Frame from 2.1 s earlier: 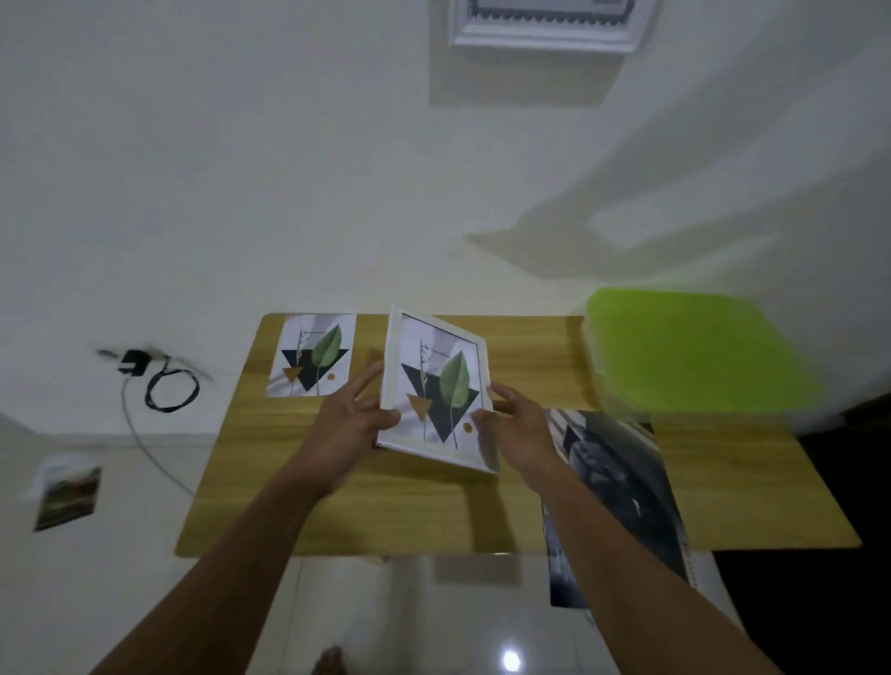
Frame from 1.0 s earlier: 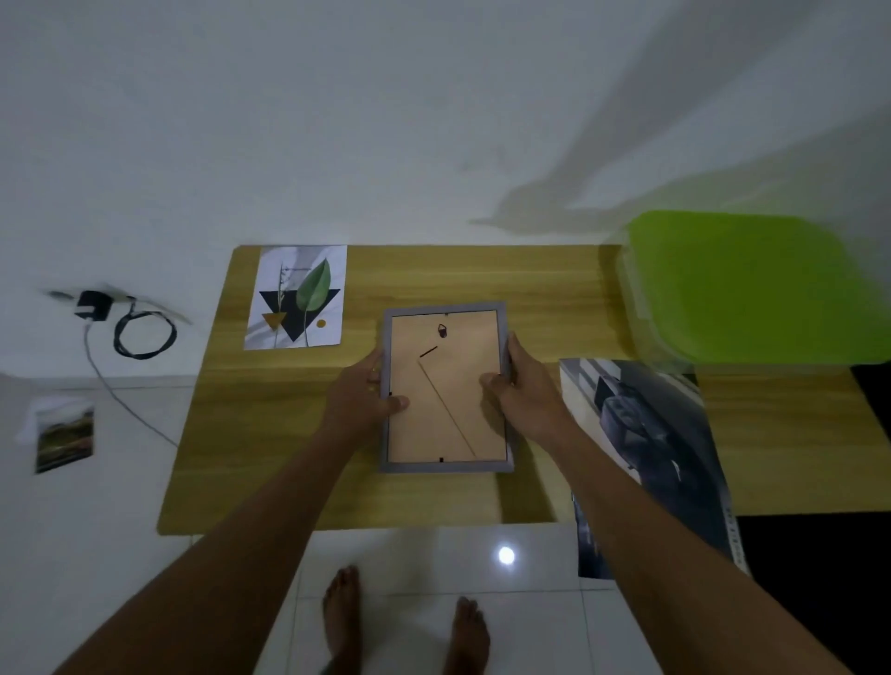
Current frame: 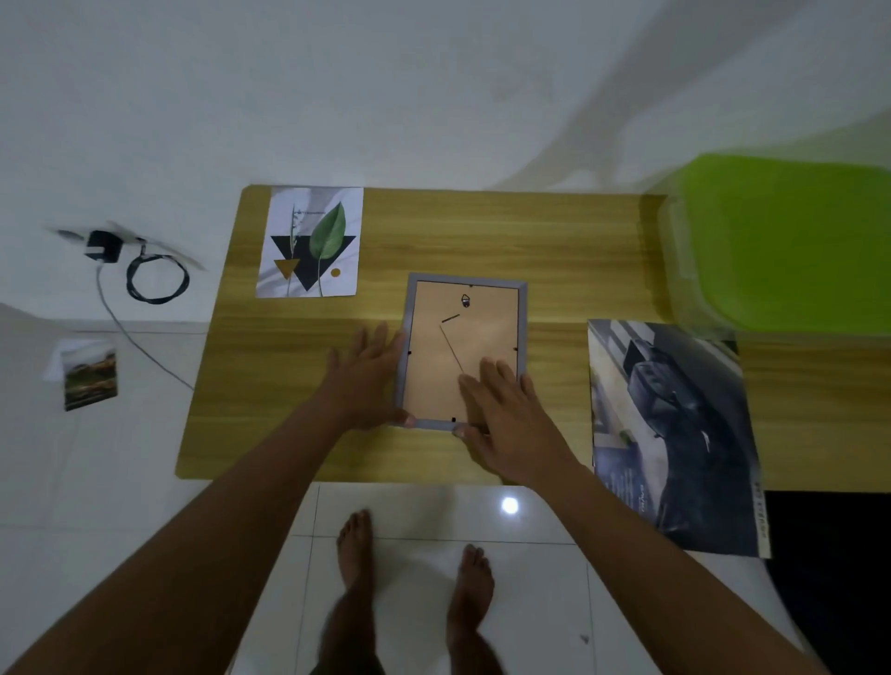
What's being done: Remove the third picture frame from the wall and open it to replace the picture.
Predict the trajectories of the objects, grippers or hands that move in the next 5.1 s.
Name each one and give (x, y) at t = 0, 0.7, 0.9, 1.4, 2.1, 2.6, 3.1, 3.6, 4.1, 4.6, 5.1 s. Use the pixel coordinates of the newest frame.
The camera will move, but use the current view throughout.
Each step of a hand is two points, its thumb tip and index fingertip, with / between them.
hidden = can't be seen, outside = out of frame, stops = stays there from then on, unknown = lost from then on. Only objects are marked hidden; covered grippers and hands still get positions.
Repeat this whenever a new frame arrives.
right hand: (460, 420)/(466, 377) (477, 431)/(466, 419) (474, 431)/(464, 418) (516, 338)/(523, 315) (508, 313)/(517, 287) (474, 280)/(477, 276) (475, 274)/(477, 274) (424, 346)/(435, 300) (407, 343)/(435, 309) (430, 330)/(460, 290) (463, 352)/(490, 339)

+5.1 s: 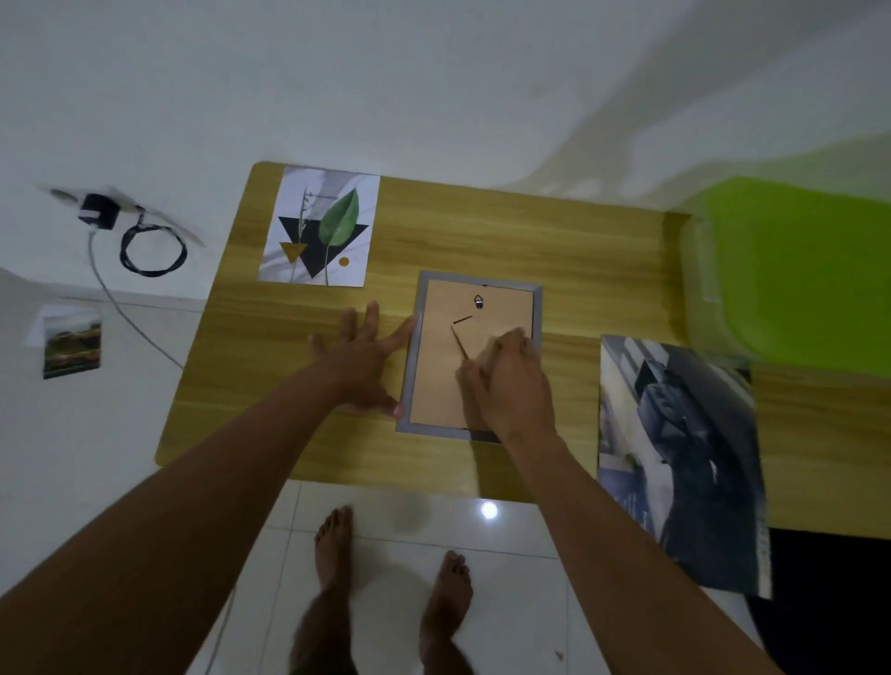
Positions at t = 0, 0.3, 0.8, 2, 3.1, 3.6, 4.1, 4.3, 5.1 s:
brown frame backing board: (472, 356) (491, 320) (588, 272) (599, 263) stops
leaf and triangle print: hidden (427, 367) (427, 367) (473, 350) (513, 348) (637, 428) (648, 441) (648, 441) (657, 441)
left hand: (403, 416)/(413, 316) (406, 418)/(416, 316) (401, 410)/(409, 311) (442, 371)/(420, 313) (481, 351)/(461, 292) (610, 421)/(628, 365) (642, 441)/(638, 375) (647, 444)/(636, 381) (641, 424)/(612, 368)
right hand: (472, 357)/(500, 347) (493, 329)/(518, 321) (597, 266)/(619, 262) (480, 348)/(507, 306) (569, 340)/(577, 284) (705, 427)/(704, 387) (692, 441)/(706, 407) (700, 439)/(703, 410) (680, 413)/(695, 379)

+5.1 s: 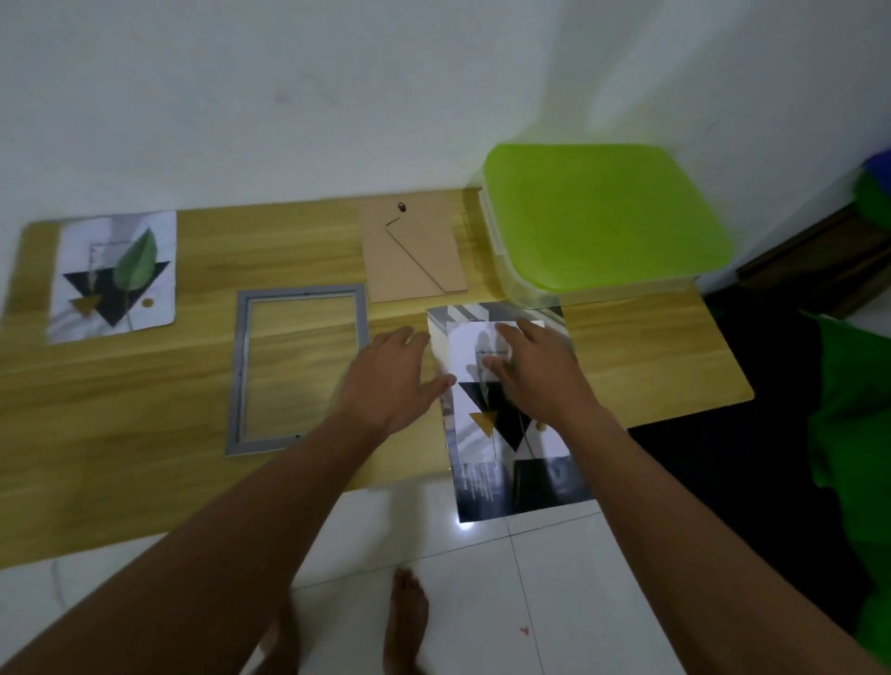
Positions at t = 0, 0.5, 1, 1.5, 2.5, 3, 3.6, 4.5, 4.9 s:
leaf and triangle print: (114, 276) (114, 276) (112, 273) (88, 281) (48, 276) (113, 271) (251, 321) (298, 365) (294, 363)
left hand: (453, 374)/(425, 332) (125, 329)/(109, 320) (72, 310)/(35, 283) (47, 317)/(22, 299) outside (59, 288)/(49, 269) (185, 349)/(161, 269) (262, 391)/(256, 340) (211, 371)/(213, 332)
right hand: (490, 355)/(501, 323) (226, 299)/(233, 269) (116, 305)/(139, 281) (91, 320)/(107, 282) outside/(12, 295) (123, 271)/(100, 259) (298, 335)/(309, 271) (328, 377)/(342, 338) (353, 314)/(368, 294)

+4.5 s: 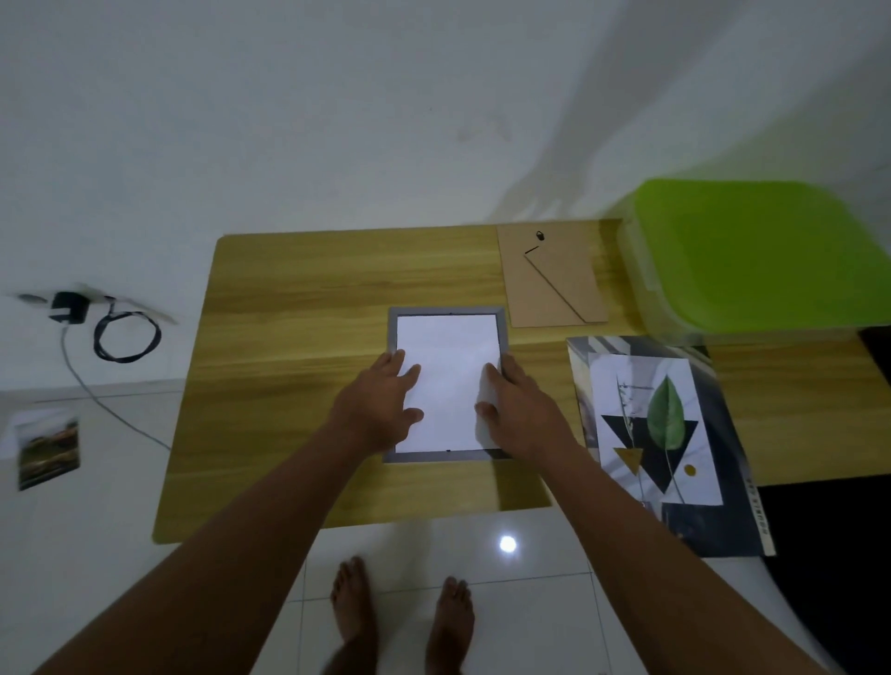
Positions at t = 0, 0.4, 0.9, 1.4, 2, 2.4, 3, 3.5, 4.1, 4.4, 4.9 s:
brown frame backing board: (551, 273) (551, 273) (550, 272) (535, 270) (448, 367) (440, 378) stops
left hand: (421, 405)/(414, 356) (378, 382)/(376, 345) (375, 390)/(379, 340) (378, 389)/(380, 335) (384, 389)/(383, 340) (385, 388)/(382, 339) (384, 387)/(382, 339) (385, 388)/(385, 339) (386, 388)/(384, 338) (387, 390)/(382, 328) (386, 392)/(383, 330)
right hand: (481, 398)/(490, 361) (508, 340)/(517, 321) (553, 275)/(573, 269) (531, 272)/(570, 263) (449, 368)/(479, 358) (439, 379)/(472, 366) (437, 412)/(447, 374) (438, 445)/(445, 371) (434, 441)/(446, 376) (399, 368)/(449, 330) (389, 374)/(447, 326)

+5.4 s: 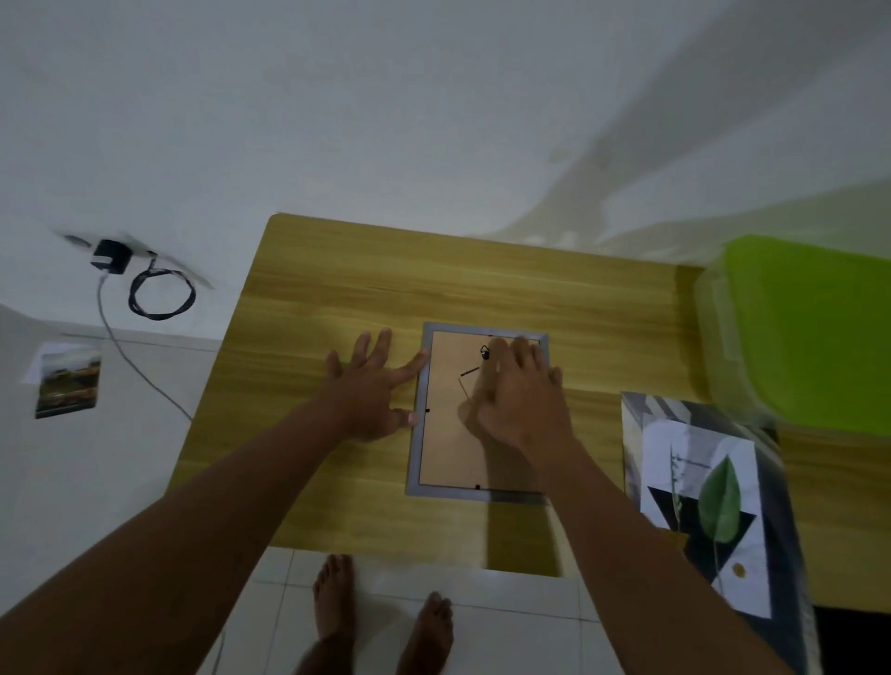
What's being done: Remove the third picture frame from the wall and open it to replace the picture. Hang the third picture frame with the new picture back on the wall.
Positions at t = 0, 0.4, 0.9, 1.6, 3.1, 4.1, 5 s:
small white picture frame: (482, 412) (482, 411) (482, 411) (481, 411) (532, 336) outside hidden
brown frame backing board: (482, 412) (482, 411) (483, 411) (481, 413) (532, 337) hidden hidden
left hand: (420, 414)/(428, 346) (418, 415)/(426, 346) (420, 414)/(426, 346) (421, 415)/(427, 348) (470, 386)/(458, 273) (678, 259)/outside unknown
right hand: (483, 384)/(497, 341) (481, 388)/(487, 343) (483, 384)/(501, 338) (502, 428)/(546, 401) (579, 352)/(606, 313) unknown

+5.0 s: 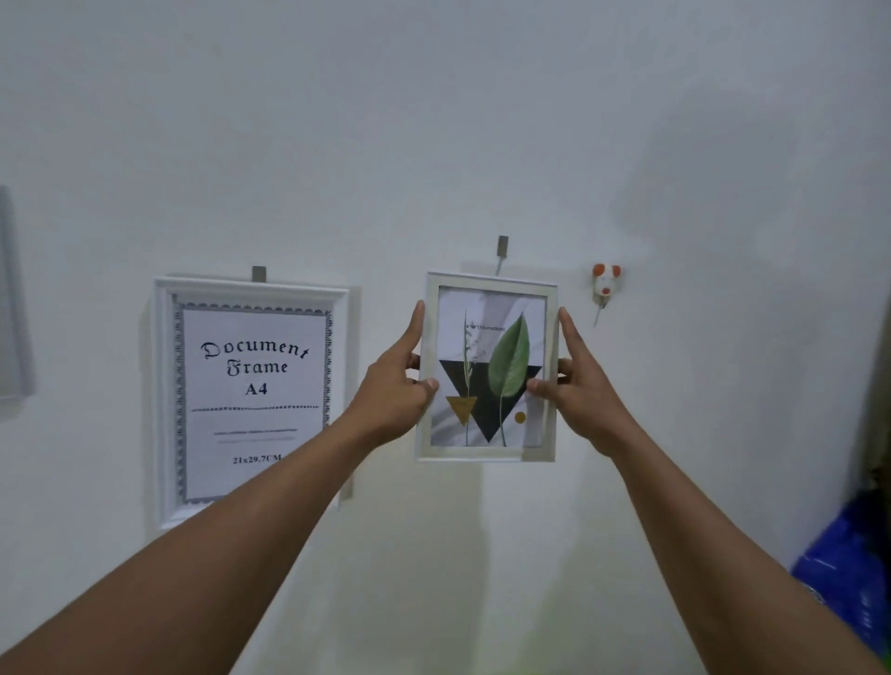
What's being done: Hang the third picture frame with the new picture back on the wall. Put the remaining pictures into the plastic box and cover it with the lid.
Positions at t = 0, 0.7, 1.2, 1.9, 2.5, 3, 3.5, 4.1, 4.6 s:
small white picture frame: (487, 367) (493, 322) (494, 314) (488, 320) (487, 319) (488, 320) (492, 322) (492, 322) hidden
leaf and triangle print: (487, 367) (495, 321) (496, 315) (489, 321) (488, 320) (488, 320) (493, 323) (493, 323) hidden
left hand: (435, 374)/(422, 294) (459, 328)/(454, 262) (461, 324)/(457, 257) (459, 333)/(446, 266) (456, 335)/(445, 270) (461, 335)/(445, 269) (479, 335)/(446, 280) (463, 627)/(439, 605) outside
right hand: (528, 381)/(560, 306) (534, 331)/(566, 271) (537, 321)/(572, 261) (530, 327)/(564, 270) (527, 334)/(561, 281) (528, 336)/(564, 283) (552, 346)/(580, 300) (556, 606)/(570, 577) outside

